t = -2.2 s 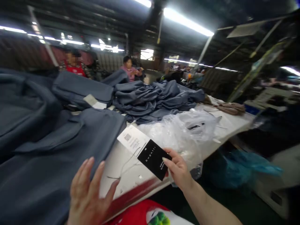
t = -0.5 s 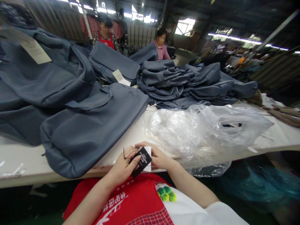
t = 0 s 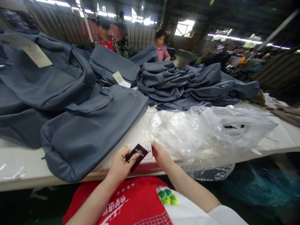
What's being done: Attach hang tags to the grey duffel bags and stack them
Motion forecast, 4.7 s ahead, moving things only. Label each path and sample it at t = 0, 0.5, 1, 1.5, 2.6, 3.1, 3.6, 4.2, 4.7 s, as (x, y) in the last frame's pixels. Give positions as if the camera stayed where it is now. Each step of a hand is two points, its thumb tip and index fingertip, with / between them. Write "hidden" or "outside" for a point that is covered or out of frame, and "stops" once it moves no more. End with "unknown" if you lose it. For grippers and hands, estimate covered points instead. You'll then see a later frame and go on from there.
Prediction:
grey duffel bag: (91, 130) (91, 130) (91, 130) (91, 130) (91, 130) (111, 115) (101, 133) (102, 136) (103, 135)
black and white hang tag set: (139, 155) (141, 161) (136, 156) (135, 162) (89, 175) (78, 180) (68, 185) (92, 181) (114, 178)
left hand: (138, 153)/(133, 161) (140, 159)/(141, 161) (136, 154)/(133, 159) (136, 158)/(135, 151) (104, 163)/(104, 156) unknown
right hand: (149, 144)/(143, 150) (143, 147)/(144, 156) (142, 156)/(140, 155) (163, 133)/(163, 135) (103, 134)/(97, 129) (69, 108)/(72, 116) (72, 101)/(75, 111) (124, 155)/(119, 171) (116, 152)/(93, 140)

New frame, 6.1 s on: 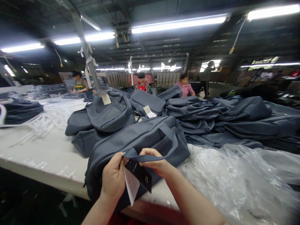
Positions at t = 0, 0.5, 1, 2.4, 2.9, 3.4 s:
black and white hang tag set: (137, 178) (131, 180) (132, 168) (140, 173) (144, 166) (144, 181)
left hand: (127, 156)/(131, 156) (129, 153)/(130, 158) (124, 147)/(126, 148) (129, 159)/(133, 161) (117, 148)/(116, 160) (125, 165)/(131, 167)
right hand: (140, 163)/(144, 162) (143, 171)/(143, 173) (139, 210)/(130, 189) (139, 177)/(137, 170) (145, 166)/(144, 165) (157, 161)/(157, 150)

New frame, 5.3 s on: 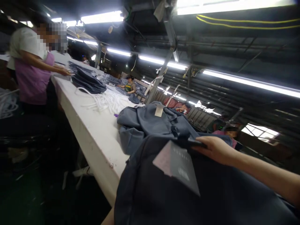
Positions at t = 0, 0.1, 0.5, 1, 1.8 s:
grey duffel bag: (192, 191) (169, 165) (134, 126) (125, 123) (132, 123)
black and white hang tag set: (177, 166) (167, 141) (148, 97) (138, 108) (138, 108)

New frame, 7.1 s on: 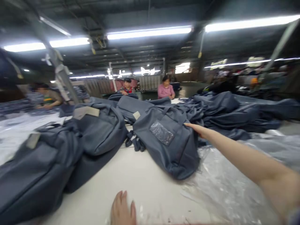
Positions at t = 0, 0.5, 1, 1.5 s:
grey duffel bag with clear pocket: (166, 139) (140, 170) (153, 180) (161, 172)
left hand: (132, 201)/(128, 192) (117, 171)/(112, 164) (126, 169)/(122, 165) (138, 184)/(133, 185)
right hand: (185, 123)/(186, 127) (141, 197)/(141, 188) (187, 154)/(185, 145) (167, 171)/(160, 168)

